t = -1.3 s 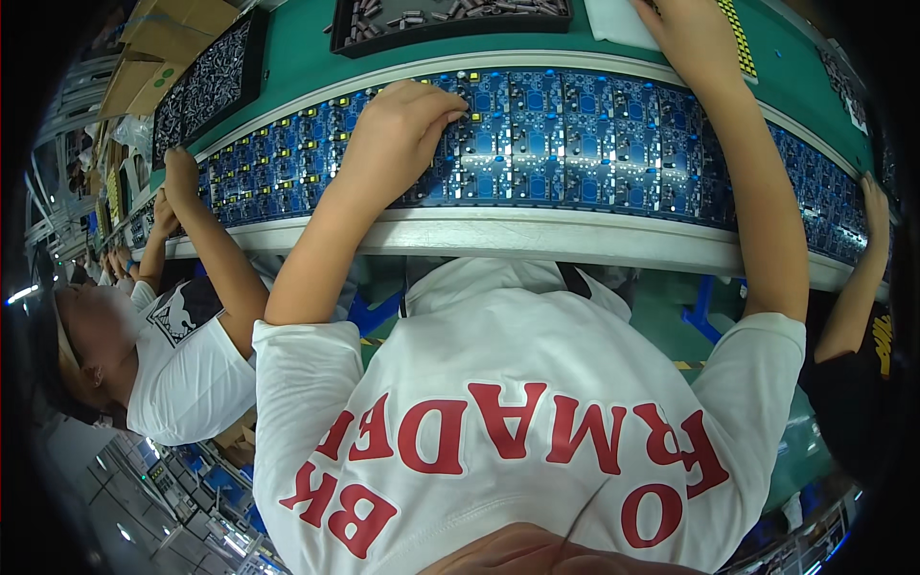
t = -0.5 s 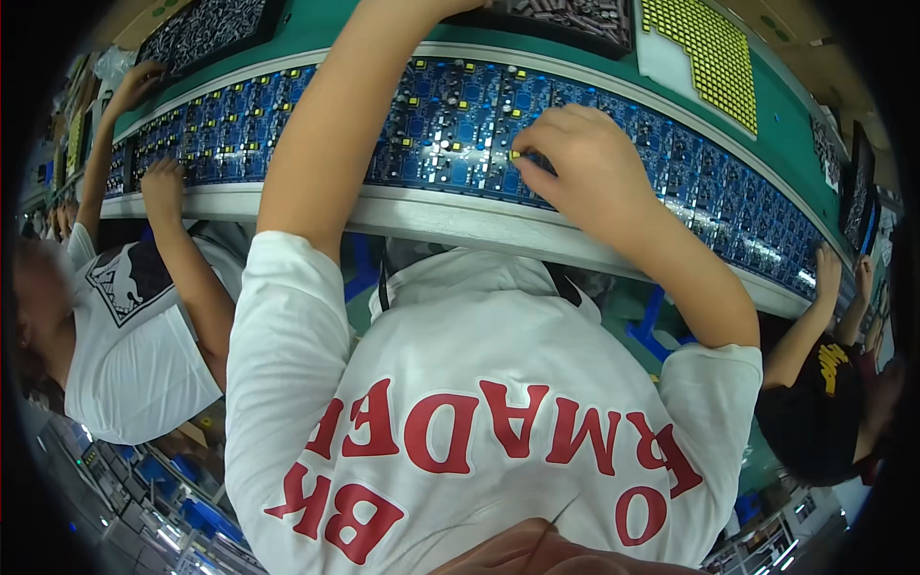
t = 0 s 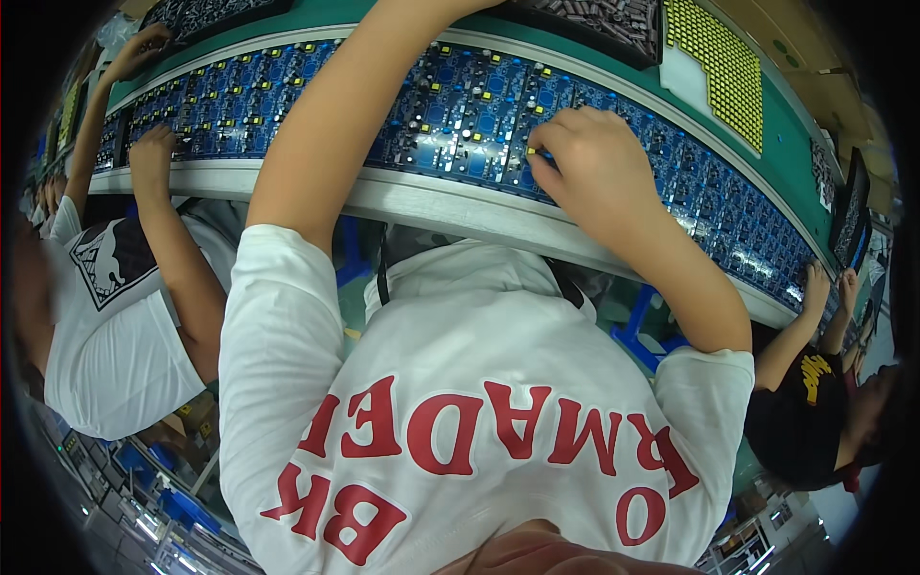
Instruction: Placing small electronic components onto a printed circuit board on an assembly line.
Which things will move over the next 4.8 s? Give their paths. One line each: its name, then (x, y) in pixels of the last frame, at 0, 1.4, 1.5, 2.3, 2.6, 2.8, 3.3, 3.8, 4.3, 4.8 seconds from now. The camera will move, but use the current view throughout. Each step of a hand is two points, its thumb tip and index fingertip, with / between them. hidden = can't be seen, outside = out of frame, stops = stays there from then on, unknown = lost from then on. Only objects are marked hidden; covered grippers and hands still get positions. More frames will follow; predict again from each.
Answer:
yellow square component: hidden hidden hidden hidden hidden hidden hidden (578, 86) (583, 87) (519, 71)
brown cylindrical capacitor: hidden (506, 155) (500, 156) (458, 145) (456, 144) (458, 144) (433, 138) stops
left hand: outside (464, 152)/(481, 137) (460, 151)/(479, 137) (493, 137)/(488, 128) (494, 135)/(488, 131) (499, 142)/(490, 138) (506, 41)/(489, 28) outside outside (558, 43)/(560, 39)
right hand: (538, 160)/(539, 150) (576, 126)/(592, 108) (656, 82)/(672, 76) (704, 83)/(712, 75) (714, 76)/(720, 71) (714, 73)/(720, 72) (720, 76)/(724, 78) (587, 92)/(595, 84) (582, 88)/(590, 83) (680, 56)/(684, 50)

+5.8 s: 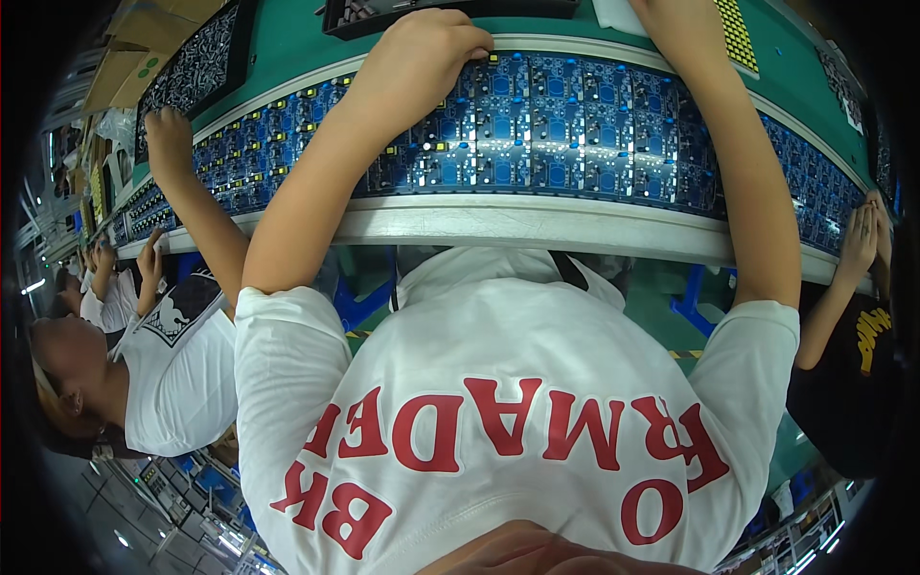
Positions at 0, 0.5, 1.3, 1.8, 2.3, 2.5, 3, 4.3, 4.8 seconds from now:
yellow square component: hidden hidden (536, 74) (496, 96) (496, 102) stops
brown cylindrical capacitor: hidden hidden hidden hidden (413, 30) (427, 70) (457, 91) (484, 99) (477, 99)
left hand: (477, 51)/(483, 39) (471, 52)/(485, 45) outside outside (423, 32)/(430, 21) (424, 68)/(433, 54) (445, 93)/(452, 81) (484, 107)/(479, 100) outside
right hand: outside outside (546, 77)/(546, 61) (516, 105)/(513, 95) (512, 104)/(510, 94) (505, 103)/(504, 95) outside outside (538, 124)/(532, 107)

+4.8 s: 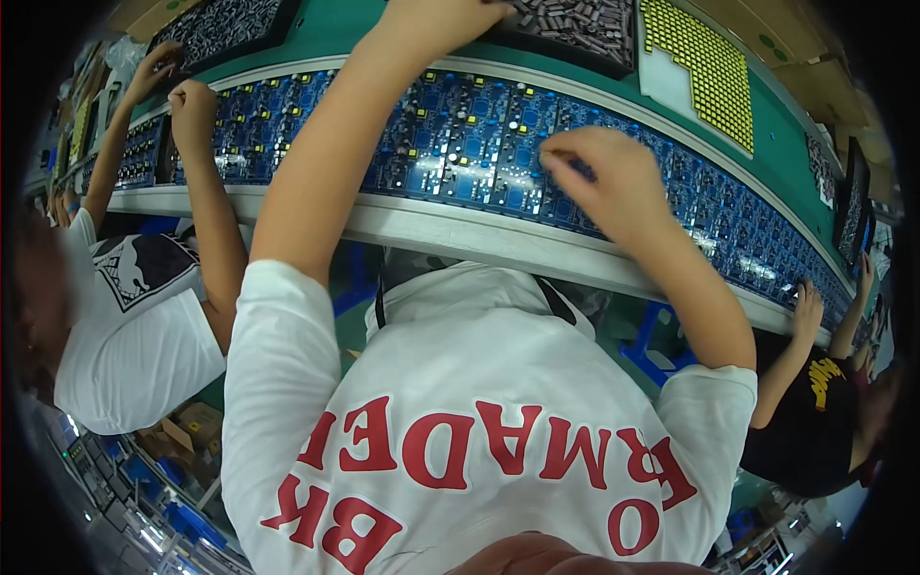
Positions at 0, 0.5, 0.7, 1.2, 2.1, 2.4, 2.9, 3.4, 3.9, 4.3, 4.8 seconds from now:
yellow square component: (545, 155) (513, 176) (508, 175) (513, 169) stops
yellow square component: hidden hidden hidden hidden hidden hidden hidden (674, 78) (685, 122) (686, 121) (673, 123)
brown cylindrical capacitor: hidden hidden hidden hidden hidden hidden outside (501, 153) (504, 162) (509, 158) (515, 169)
left hand: (509, 15)/(499, 1) (530, 15)/(517, 5) (527, 15)/(514, 7) (501, 8)/outside (552, 28)/(554, 10) (528, 0)/outside (530, 3)/(516, 5) (468, 152)/(476, 135) (470, 161)/(475, 148) (474, 159)/(478, 147) (488, 163)/(491, 152)
right hand: (554, 160)/(551, 144) (525, 182)/(524, 172) (523, 178)/(523, 172) (648, 67)/(640, 51) (710, 81)/(706, 74) (659, 56)/(659, 42) (639, 64)/(634, 55) (673, 87)/(675, 70) (686, 131)/(687, 109) (687, 129)/(688, 108) (673, 131)/(672, 111)

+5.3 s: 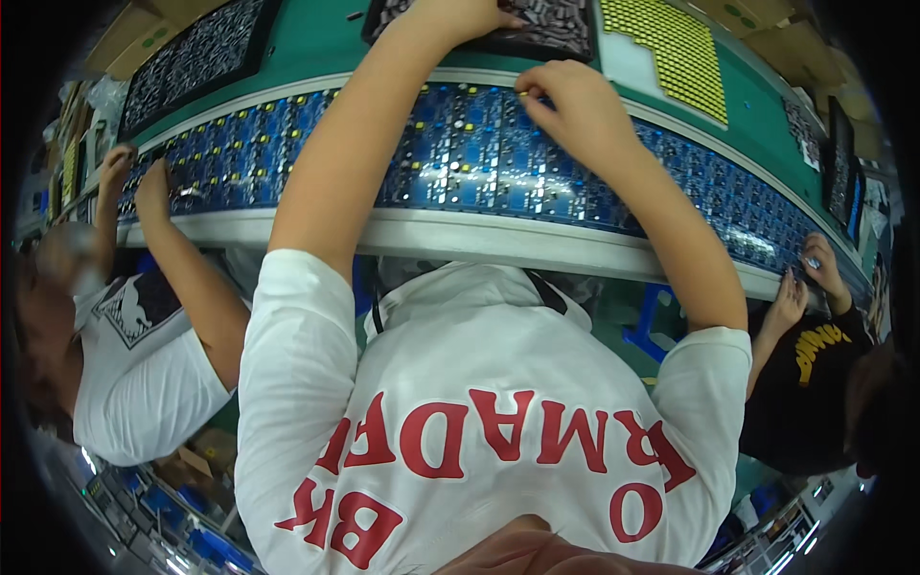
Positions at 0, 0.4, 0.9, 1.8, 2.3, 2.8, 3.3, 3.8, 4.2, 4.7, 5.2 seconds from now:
yellow square component: (523, 95) (491, 83) (507, 92) stops
yellow square component: hidden hidden hidden hidden hidden (528, 412) (572, 441) (586, 297) (585, 220) (508, 129) (504, 130)
brown cylindrical capacitor: hidden hidden (450, 27) (461, 94) (493, 113) (488, 121) (499, 123) stops
left hand: (508, 19)/(501, 3) outside (430, 30)/(432, 18) (443, 95)/(448, 86) (471, 103)/(478, 94) (464, 121)/(472, 110) (471, 121)/(485, 113) (464, 131)/(484, 124) (474, 89)/(480, 79) outside (431, 78)/(438, 65)
right hand: (524, 99)/(522, 88) (494, 100)/(496, 95) (609, 23)/(609, 19) (623, 36)/(625, 36) (634, 42)/(636, 40) (552, 427)/(524, 452) (583, 443)/(582, 456) (598, 262)/(600, 252) (589, 227)/(588, 212) (517, 134)/(515, 125) (514, 136)/(507, 124)

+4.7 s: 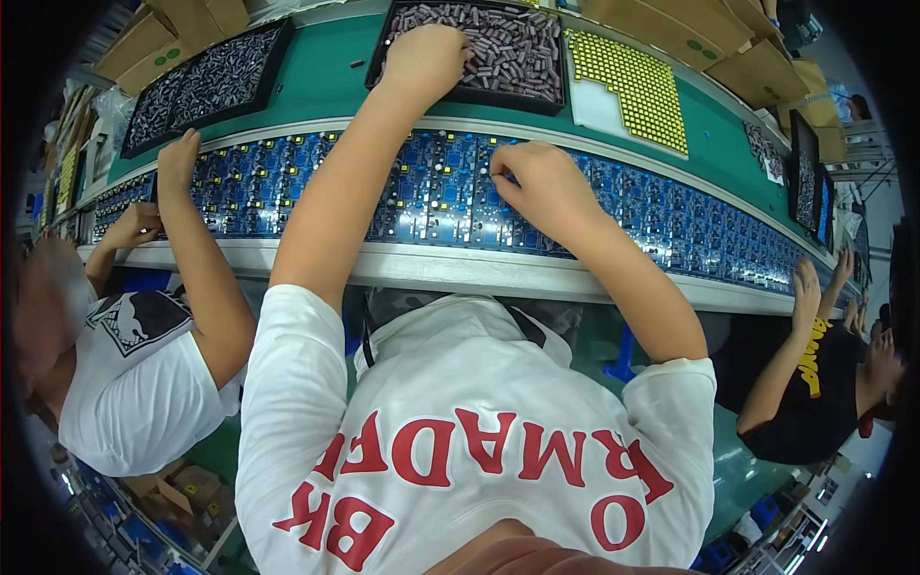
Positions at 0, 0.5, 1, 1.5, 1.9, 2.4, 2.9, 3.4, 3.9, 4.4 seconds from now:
yellow square component: hidden hidden hidden hidden hidden hidden hidden (621, 198) (604, 284) (589, 288)
brown cylindrical capacitor: hidden (444, 126) (418, 176) (450, 204) (441, 207) (424, 203) (450, 208) (463, 208) (463, 207) (472, 211)
left hand: (465, 53)/(459, 47) (434, 126)/(439, 115) (402, 184)/(420, 168) (434, 201)/(450, 192) (427, 210)/(444, 198) (413, 207)/(420, 191) (435, 204)/(444, 189) (448, 210)/(458, 201) (444, 209)/(459, 202) (455, 214)/(468, 207)
right hand: (502, 179)/(501, 170) (500, 180)/(494, 169) (509, 179)/(510, 170) outside/(438, 559) outside (608, 126)/(604, 116) (597, 113)/(603, 110) (617, 206)/(625, 197) (585, 295)/(604, 281) (572, 300)/(591, 286)

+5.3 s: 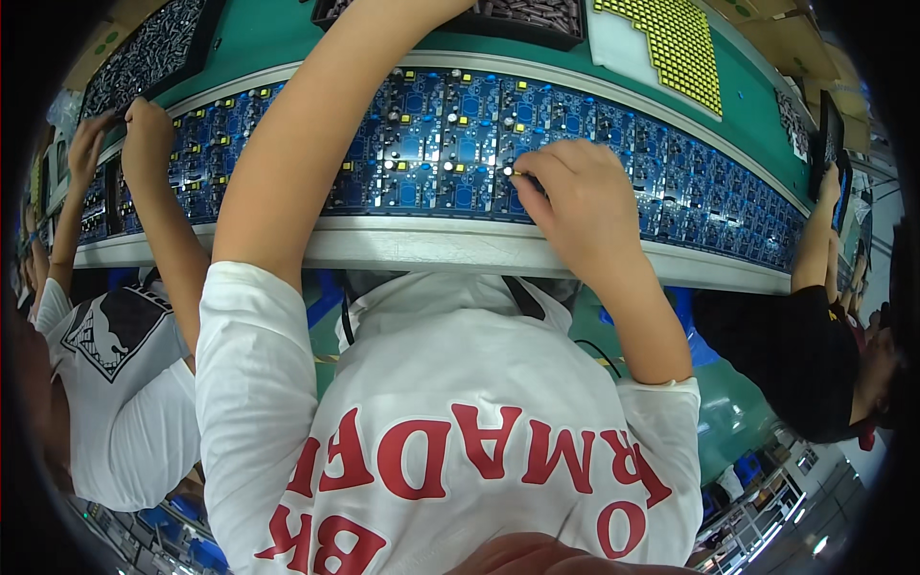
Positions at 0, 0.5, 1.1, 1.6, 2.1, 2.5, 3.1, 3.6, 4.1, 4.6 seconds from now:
yellow square component: (517, 172) (510, 174) (497, 176) stops
yellow square component: hidden hidden hidden hidden (645, 82) (663, 87) (543, 102) (547, 100) (508, 89) (508, 89)
brown cylindrical capacitor: hidden hidden (530, 77) (528, 87) (543, 92) stops
brown cylindrical capacitor: hidden hidden hidden hidden hidden hidden hidden hidden (527, 57) (526, 121)
left hand: outside outside (518, 76)/(526, 62) (512, 86)/(526, 75) (520, 89)/(540, 83) (521, 90)/(547, 79) outside outside (519, 56)/(528, 43) (517, 119)/(525, 106)
right hand: (520, 185)/(522, 173) (515, 182)/(519, 177) (632, 97)/(630, 83) (661, 92)/(657, 79) (661, 91)/(662, 80) (678, 101)/(682, 96) (556, 109)/(561, 102) (558, 106)/(558, 97) (676, 86)/(677, 71) (676, 100)/(678, 92)

